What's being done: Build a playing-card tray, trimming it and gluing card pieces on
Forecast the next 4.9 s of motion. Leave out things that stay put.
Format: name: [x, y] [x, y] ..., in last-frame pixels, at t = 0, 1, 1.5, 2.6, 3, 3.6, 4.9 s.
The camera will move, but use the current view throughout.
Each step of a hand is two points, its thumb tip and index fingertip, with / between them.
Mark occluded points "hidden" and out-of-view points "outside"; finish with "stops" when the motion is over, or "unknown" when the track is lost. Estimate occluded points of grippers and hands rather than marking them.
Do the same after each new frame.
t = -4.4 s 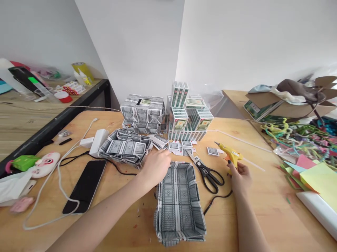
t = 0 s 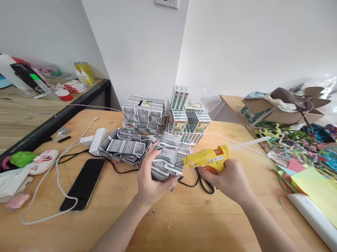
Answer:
yellow hot glue gun: [210, 158] [207, 153] [207, 150] [208, 149] [207, 152] [207, 160] [230, 172]
left hand: [176, 175]/[161, 152] [173, 173]/[158, 151] [172, 174]/[158, 152] [172, 174]/[160, 156] [172, 174]/[160, 156] [172, 173]/[159, 155] [171, 172]/[168, 163]
right hand: [200, 168]/[215, 178] [206, 164]/[221, 174] [205, 159]/[218, 169] [206, 161]/[210, 167] [205, 164]/[218, 175] [204, 171]/[218, 184] [228, 169]/[234, 176]

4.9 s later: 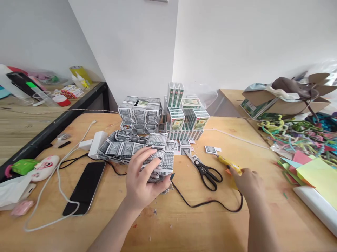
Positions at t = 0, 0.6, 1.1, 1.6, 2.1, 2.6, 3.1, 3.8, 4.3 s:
playing-card tray: [160, 157] [164, 159] [168, 160] [168, 160] [169, 160] [169, 160] [171, 160] stops
left hand: [168, 172]/[164, 163] [174, 174]/[169, 164] [179, 176]/[174, 168] [180, 177]/[175, 169] [181, 178]/[177, 168] [181, 178]/[177, 169] [188, 180]/[182, 168] [179, 183]/[168, 157] [180, 181]/[168, 155]
right hand: [230, 165]/[236, 172] [178, 162]/[169, 165] [182, 163]/[179, 172] [181, 162]/[176, 169] [184, 162]/[185, 174] [183, 163]/[189, 182] [182, 155]/[178, 162] [182, 154]/[182, 163] [183, 158]/[184, 170]

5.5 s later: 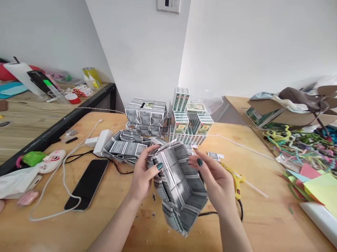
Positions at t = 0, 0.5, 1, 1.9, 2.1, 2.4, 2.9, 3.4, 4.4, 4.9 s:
playing-card tray: [178, 186] [182, 199] [179, 193] [180, 193] [179, 192] [179, 192] [172, 189] [173, 190] stops
left hand: [159, 164]/[158, 148] [169, 165]/[175, 153] [167, 166]/[171, 153] [169, 161]/[171, 153] [169, 158]/[172, 153] [168, 157]/[169, 153] [153, 157]/[155, 153] [157, 158]/[160, 155] [167, 153]/[169, 154] [167, 154]/[170, 153]
right hand: [201, 165]/[196, 153] [197, 162]/[195, 150] [180, 154]/[174, 154] [178, 157]/[171, 156] [182, 159]/[173, 152] [204, 163]/[201, 156] [193, 175]/[186, 170] [194, 151]/[189, 149] [198, 140]/[198, 142] [192, 153]/[193, 144]

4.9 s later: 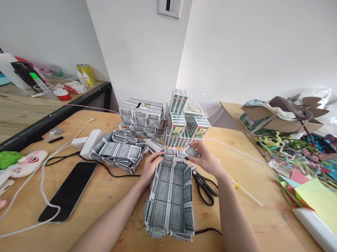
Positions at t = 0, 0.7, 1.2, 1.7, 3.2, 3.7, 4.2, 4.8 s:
small folded card piece: [192, 152] [192, 156] [188, 154] [190, 156] [190, 157] [192, 158] [191, 159] [189, 158]
right hand: [189, 157]/[190, 147] [188, 159]/[186, 149] [189, 152]/[187, 161] [189, 158]/[184, 155] [189, 164]/[184, 151] [191, 164]/[187, 154] stops

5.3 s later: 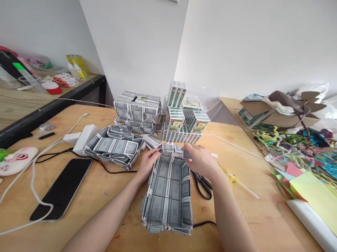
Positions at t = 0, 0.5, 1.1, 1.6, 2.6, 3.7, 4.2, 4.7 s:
small folded card piece: [187, 154] [188, 154] [187, 154] [185, 153] [189, 152] [193, 150] [189, 151] [190, 152]
left hand: [162, 153]/[164, 152] [162, 152]/[164, 150] [161, 152]/[164, 152] [161, 152]/[164, 152] [162, 153]/[165, 150] [190, 151]/[195, 145] [185, 151]/[192, 145] [179, 152]/[182, 154]
right hand: [190, 159]/[183, 152] [191, 158]/[184, 152] [191, 159]/[183, 153] [191, 157]/[183, 155] [190, 146]/[186, 146] [194, 153]/[186, 143] [192, 157]/[186, 137] [191, 158]/[187, 144]

